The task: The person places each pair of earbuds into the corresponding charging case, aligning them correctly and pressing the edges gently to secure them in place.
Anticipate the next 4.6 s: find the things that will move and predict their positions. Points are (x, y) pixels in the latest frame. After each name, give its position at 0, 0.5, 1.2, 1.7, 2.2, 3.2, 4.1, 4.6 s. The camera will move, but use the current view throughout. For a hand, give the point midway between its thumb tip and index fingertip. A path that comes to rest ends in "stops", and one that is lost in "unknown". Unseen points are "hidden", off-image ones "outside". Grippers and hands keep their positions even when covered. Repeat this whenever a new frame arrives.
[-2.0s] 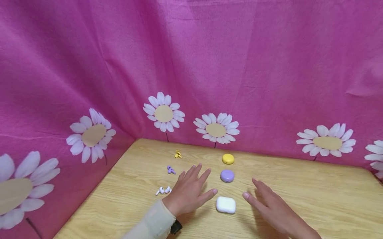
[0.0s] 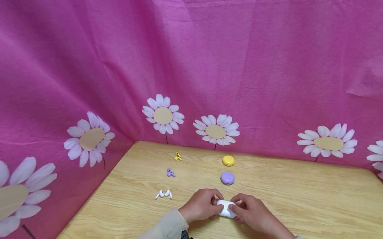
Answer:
white charging case: (226, 208) (225, 209) (227, 200) stops
left hand: (224, 201) (224, 202) (226, 193) stops
right hand: (230, 202) (230, 203) (230, 195) stops

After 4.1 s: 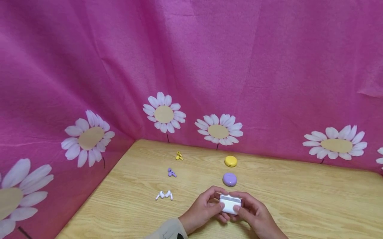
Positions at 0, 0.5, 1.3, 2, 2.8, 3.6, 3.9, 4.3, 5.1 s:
left hand: (228, 196) (228, 195) (227, 194) (225, 192) (227, 194) (225, 194) (218, 195) (203, 190) (182, 182)

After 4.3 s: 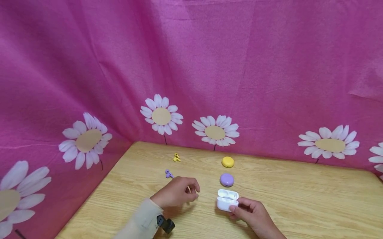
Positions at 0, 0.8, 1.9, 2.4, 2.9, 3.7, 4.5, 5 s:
white earbud: (158, 196) (158, 196) (158, 196) (160, 197) (159, 197) hidden (173, 177) (175, 178)
left hand: (200, 191) (180, 183) (167, 190) (164, 192) (164, 194) (168, 186) (180, 177) (182, 178)

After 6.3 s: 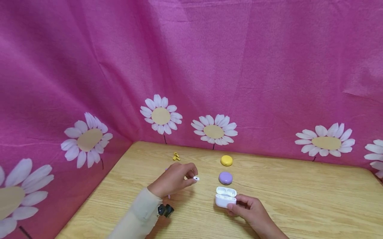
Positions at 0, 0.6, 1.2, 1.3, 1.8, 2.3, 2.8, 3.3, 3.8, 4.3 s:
white earbud: (196, 178) (208, 180) (213, 177) (214, 177) (216, 180) (218, 187) (218, 188) stops
left hand: (199, 177) (211, 178) (216, 176) (216, 176) (218, 179) (220, 185) stops

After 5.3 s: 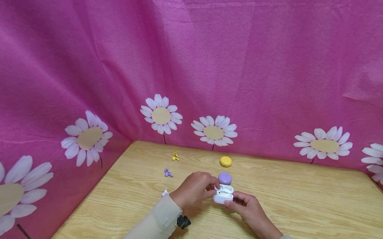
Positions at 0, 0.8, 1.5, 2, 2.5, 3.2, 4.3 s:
left hand: (220, 188) (214, 183) (204, 182) (190, 185) (181, 185) (173, 187) (170, 190)

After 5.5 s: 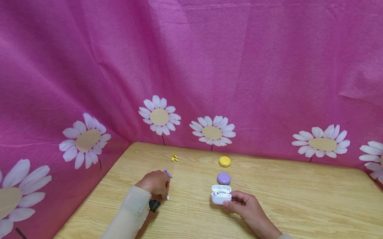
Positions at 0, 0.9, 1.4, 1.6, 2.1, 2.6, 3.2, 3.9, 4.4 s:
white earbud: (167, 197) (170, 193) (178, 189) (181, 187) (184, 185) (187, 184) (193, 184) (207, 183) (211, 183)
left hand: (169, 190) (174, 189) (181, 185) (184, 184) (190, 182) (192, 182) (198, 182) (212, 181) (216, 184)

